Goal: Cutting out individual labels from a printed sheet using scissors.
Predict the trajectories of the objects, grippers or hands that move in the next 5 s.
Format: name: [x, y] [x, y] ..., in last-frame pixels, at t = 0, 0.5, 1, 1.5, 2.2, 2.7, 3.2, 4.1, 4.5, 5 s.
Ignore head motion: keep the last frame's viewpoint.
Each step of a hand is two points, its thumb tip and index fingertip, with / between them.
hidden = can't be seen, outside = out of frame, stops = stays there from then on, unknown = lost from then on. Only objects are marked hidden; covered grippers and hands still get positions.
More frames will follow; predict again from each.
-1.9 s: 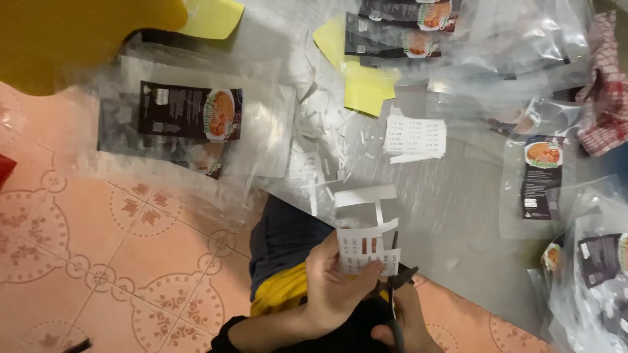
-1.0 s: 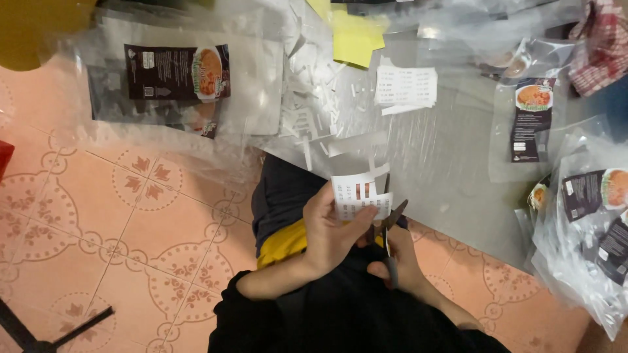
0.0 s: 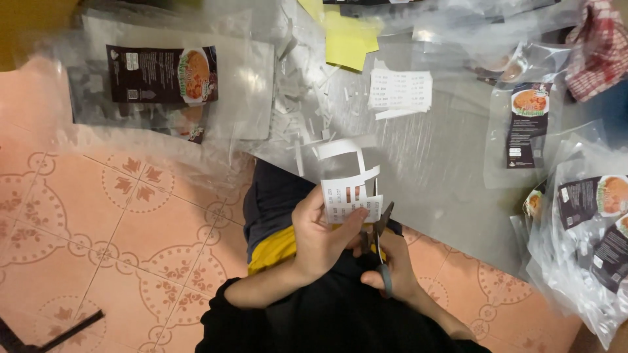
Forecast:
grey-handled scissors: [378, 230] [377, 224] [375, 217] [373, 216] [366, 220] [375, 233] [373, 232] [372, 230] [373, 228] [371, 211]
white label sheet with cut-out slots: [350, 195] [349, 185] [343, 176] [341, 172] [314, 167] [313, 174] [309, 170] [316, 167] [319, 166] [338, 150]
left hand: [364, 211]/[358, 194] [362, 198]/[356, 183] [354, 189]/[349, 176] [351, 185]/[346, 172] [323, 181]/[310, 152] [312, 196]/[300, 130] [309, 192]/[296, 127] [313, 191]/[307, 125] [319, 186]/[307, 131] [332, 176]/[327, 162]
right hand: [367, 280]/[352, 239] [369, 267]/[364, 252] [359, 253]/[365, 248] [358, 247]/[367, 252] [369, 250]/[366, 254] [381, 268]/[383, 263] [371, 270]/[377, 261] [362, 266]/[377, 259] [366, 265]/[380, 260] [360, 249]/[375, 247]

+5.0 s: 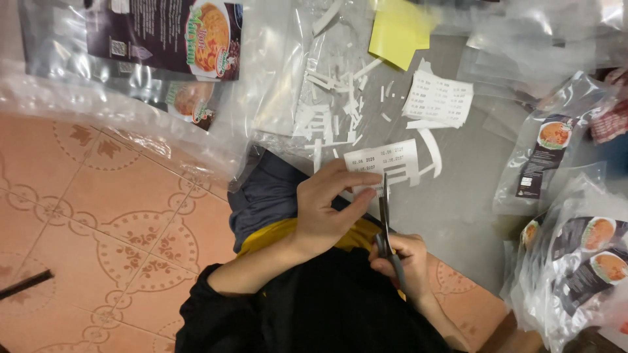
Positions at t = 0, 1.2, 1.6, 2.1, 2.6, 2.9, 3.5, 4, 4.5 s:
grey-handled scissors: [386, 224] [383, 243] [383, 241] [383, 241] [383, 238] [384, 239] [389, 242] stops
white label sheet with cut-out slots: [387, 166] [372, 180] [369, 178] [369, 179] [370, 179] [371, 180] [379, 189] [382, 192] [386, 193]
left hand: [370, 191]/[373, 177] [365, 202]/[365, 178] [361, 202]/[358, 179] [361, 201]/[359, 180] [362, 200]/[360, 180] [362, 201]/[360, 181] [366, 211]/[364, 199] [368, 215]/[367, 200] [364, 210]/[363, 192]
right hand: [369, 262]/[379, 259] [371, 276]/[377, 272] [368, 275]/[376, 272] [377, 277]/[375, 272] [373, 277]/[371, 267] [370, 273]/[374, 266] [383, 279]/[374, 268] [385, 279]/[374, 268] [393, 281]/[373, 270]

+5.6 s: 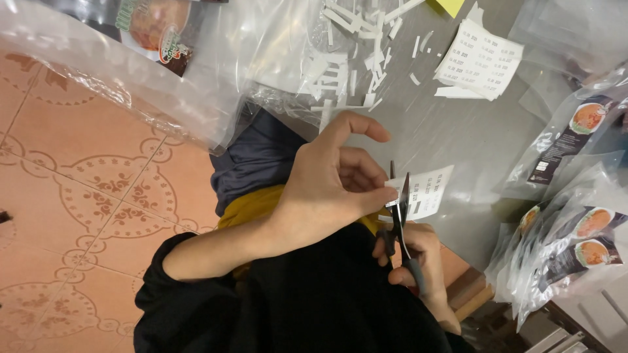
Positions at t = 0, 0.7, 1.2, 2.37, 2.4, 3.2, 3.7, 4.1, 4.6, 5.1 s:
grey-handled scissors: [399, 225] [398, 225] [400, 223] [409, 215] [408, 217] [409, 237] [407, 239] [406, 237] [399, 210] [405, 196]
small white date label: hidden hidden hidden [406, 183] [405, 183] [392, 213] [386, 213] [385, 212] [381, 181] [393, 159]
left hand: [395, 194]/[381, 140] [392, 194]/[379, 138] [395, 196]/[382, 140] [401, 186]/[393, 182] [401, 187]/[392, 185] [389, 217]/[373, 210] [380, 218]/[363, 215] [378, 217]/[362, 212] [378, 187]/[361, 180] [392, 170]/[376, 170]
right hand: [405, 279]/[383, 255] [393, 280]/[380, 253] [389, 276]/[382, 250] [417, 276]/[388, 245] [418, 277]/[390, 246] [412, 298]/[410, 266] [412, 301]/[407, 270] [406, 290]/[413, 270] [390, 257]/[407, 245] [404, 257]/[388, 231]

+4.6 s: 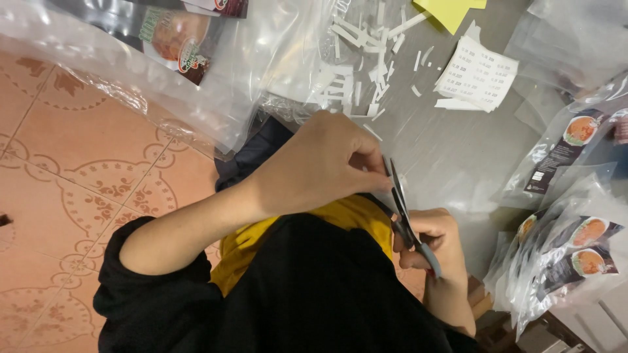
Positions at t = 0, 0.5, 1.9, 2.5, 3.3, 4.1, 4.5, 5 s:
grey-handled scissors: [403, 213] [411, 197] [516, 193] [504, 190] [430, 216] [424, 218] [433, 221] [434, 219]
small white date label: [391, 180] [404, 158] [414, 169] [420, 191] [444, 190] [456, 193] [464, 197] [464, 196]
left hand: [388, 185]/[371, 180] [402, 169]/[387, 169] [412, 183]/[417, 161] [414, 202]/[416, 181] [438, 189]/[436, 187] [453, 197]/[446, 194] [456, 197]/[449, 196] [459, 197]/[449, 197]
right hand: [394, 258]/[410, 247] [411, 254]/[393, 232] [427, 189]/[441, 175] [420, 194]/[430, 189] [412, 266]/[395, 222] [413, 268]/[391, 237] [426, 275]/[397, 239] [424, 269]/[400, 241]

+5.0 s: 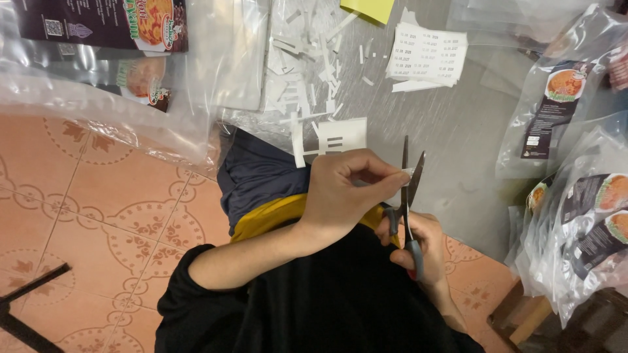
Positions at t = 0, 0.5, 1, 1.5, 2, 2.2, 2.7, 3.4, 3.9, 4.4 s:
grey-handled scissors: [405, 206] [409, 203] [411, 190] [397, 207] [395, 222] [431, 225] [513, 290] [498, 265] [472, 242] [440, 234]
small white date label: [407, 176] [413, 171] [415, 155] [399, 177] [405, 192] [440, 208] [534, 282] [524, 249] [491, 220] [448, 213]
clear pouch with purple food label: [554, 110] [554, 110] [554, 110] [554, 110] [554, 110] [554, 110] [552, 132] [458, 188] [429, 183] [420, 186]
left hand: [401, 177]/[396, 179] [406, 174]/[405, 169] [410, 154]/[408, 156] [394, 175]/[393, 176] [400, 190]/[400, 192] [408, 183]/[409, 186] [480, 211]/[529, 169] [384, 218]/[403, 212] [358, 229]/[368, 219] [381, 220]/[394, 214]
right hand: [397, 254]/[385, 236] [398, 246]/[390, 234] [398, 226]/[393, 227] [388, 240]/[384, 244] [383, 252]/[377, 253] [414, 250]/[401, 249] [478, 304]/[453, 285] [479, 293]/[447, 272] [449, 274]/[426, 259] [414, 262]/[411, 257]

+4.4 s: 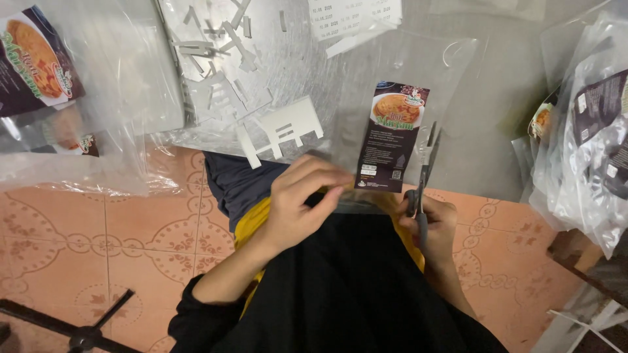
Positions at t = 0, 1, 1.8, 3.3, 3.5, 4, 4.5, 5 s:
grey-handled scissors: [424, 180] [393, 191] [372, 200] [291, 169] [291, 170] [294, 184] [292, 186] [316, 155]
small white date label: [427, 156] [386, 169] [345, 164] [219, 169] [219, 171] [209, 186] [212, 190] hidden
left hand: [340, 190]/[346, 181] [377, 171]/[377, 167] [337, 165]/[338, 166] [213, 170]/[218, 170] [213, 172]/[217, 172] [204, 189]/[205, 190] [206, 191]/[210, 189] [232, 175]/[236, 172]
right hand: [399, 217]/[403, 211] [376, 230]/[389, 223] [366, 244]/[373, 229] [292, 234]/[313, 213] [289, 234]/[310, 213] [288, 247]/[307, 222] [284, 249]/[307, 224] [303, 219]/[311, 193]

